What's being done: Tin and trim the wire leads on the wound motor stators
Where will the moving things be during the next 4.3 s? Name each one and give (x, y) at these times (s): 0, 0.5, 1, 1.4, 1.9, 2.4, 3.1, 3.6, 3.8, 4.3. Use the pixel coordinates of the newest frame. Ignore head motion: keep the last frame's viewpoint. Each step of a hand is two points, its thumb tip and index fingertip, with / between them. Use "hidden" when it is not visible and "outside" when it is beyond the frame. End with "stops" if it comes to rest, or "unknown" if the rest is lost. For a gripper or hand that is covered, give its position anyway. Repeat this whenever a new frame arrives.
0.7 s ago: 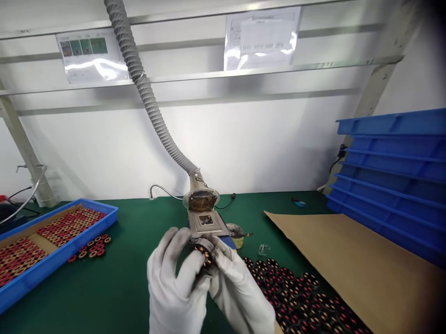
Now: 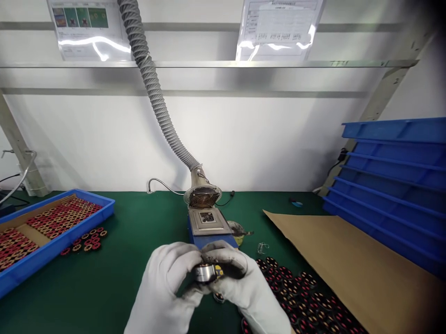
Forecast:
wound motor stator with metal rim: (206, 272) (196, 268) (205, 274) (198, 267) (196, 267) (198, 265) (196, 275) (202, 268) (193, 277) (194, 273)
left hand: (191, 275)/(204, 259) (192, 272)/(197, 258) (190, 278)/(203, 265) (194, 273)/(198, 258) (192, 273)/(197, 256) (184, 272)/(184, 248) (187, 269)/(192, 260) (200, 281)/(202, 257) (180, 265)/(183, 264) (177, 262)/(180, 263)
right hand: (205, 288)/(207, 262) (208, 269)/(200, 248) (226, 251)/(224, 253) (205, 262)/(196, 245) (197, 265)/(194, 244) (209, 265)/(196, 252) (192, 269)/(186, 257) (214, 255)/(194, 258) (205, 265)/(190, 263) (206, 271)/(193, 260)

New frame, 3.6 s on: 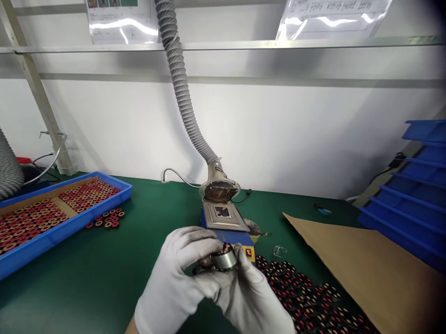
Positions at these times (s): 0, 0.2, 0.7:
wound motor stator with metal rim: (224, 258) (214, 265) (215, 261)
left hand: (220, 270)/(224, 247) (200, 252)/(205, 251) (196, 248)/(200, 250)
right hand: (238, 248)/(215, 247) (227, 256)/(210, 251) (229, 262)/(214, 249)

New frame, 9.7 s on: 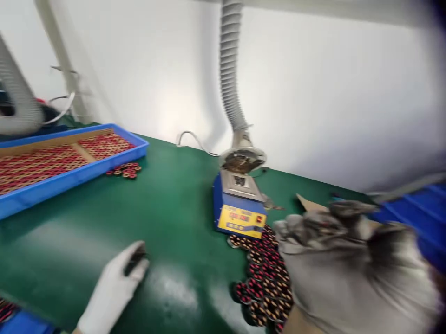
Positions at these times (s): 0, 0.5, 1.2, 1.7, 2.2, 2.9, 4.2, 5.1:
wound motor stator with metal rim: (233, 241) (252, 249) hidden hidden hidden hidden hidden hidden
left hand: (140, 269)/(140, 253) (221, 249)/(226, 245) (253, 215)/(271, 186) (260, 223)/(271, 213) (254, 212)/(264, 206) (229, 200)/(245, 200) (235, 203)/(246, 201) (250, 215)/(260, 201)

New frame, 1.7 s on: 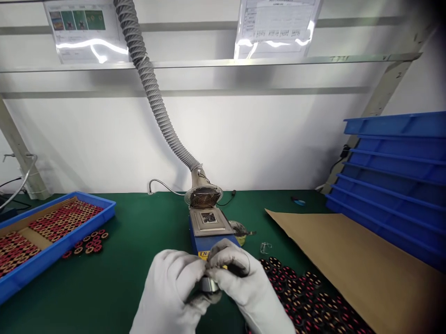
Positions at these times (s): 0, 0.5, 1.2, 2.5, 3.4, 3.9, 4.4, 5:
wound motor stator with metal rim: (208, 280) (199, 280) (174, 272) (164, 275) (169, 275) (165, 275) (169, 279) (157, 281)
left hand: (207, 283)/(210, 269) (195, 275)/(202, 265) (171, 269)/(184, 265) (180, 269)/(183, 266) (194, 279)/(195, 261) (177, 267)/(181, 262) (169, 264)/(171, 258) (184, 257)/(191, 244)
right hand: (209, 275)/(214, 276) (217, 256)/(223, 256) (195, 269)/(192, 250) (194, 266)/(189, 252) (205, 255)/(189, 254) (208, 267)/(195, 252) (208, 270)/(193, 258) (183, 288)/(186, 273)

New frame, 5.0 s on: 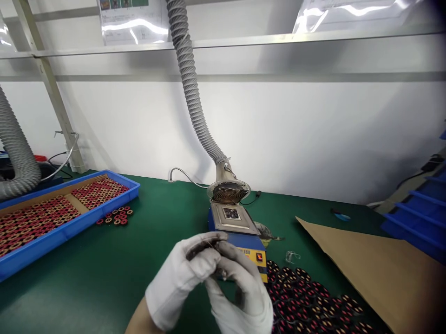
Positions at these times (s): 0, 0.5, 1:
left hand: (217, 244)/(222, 233) (211, 241)/(206, 235) (196, 233)/(192, 223)
right hand: (209, 272)/(219, 260) (213, 268)/(233, 261) (209, 271)/(226, 261)

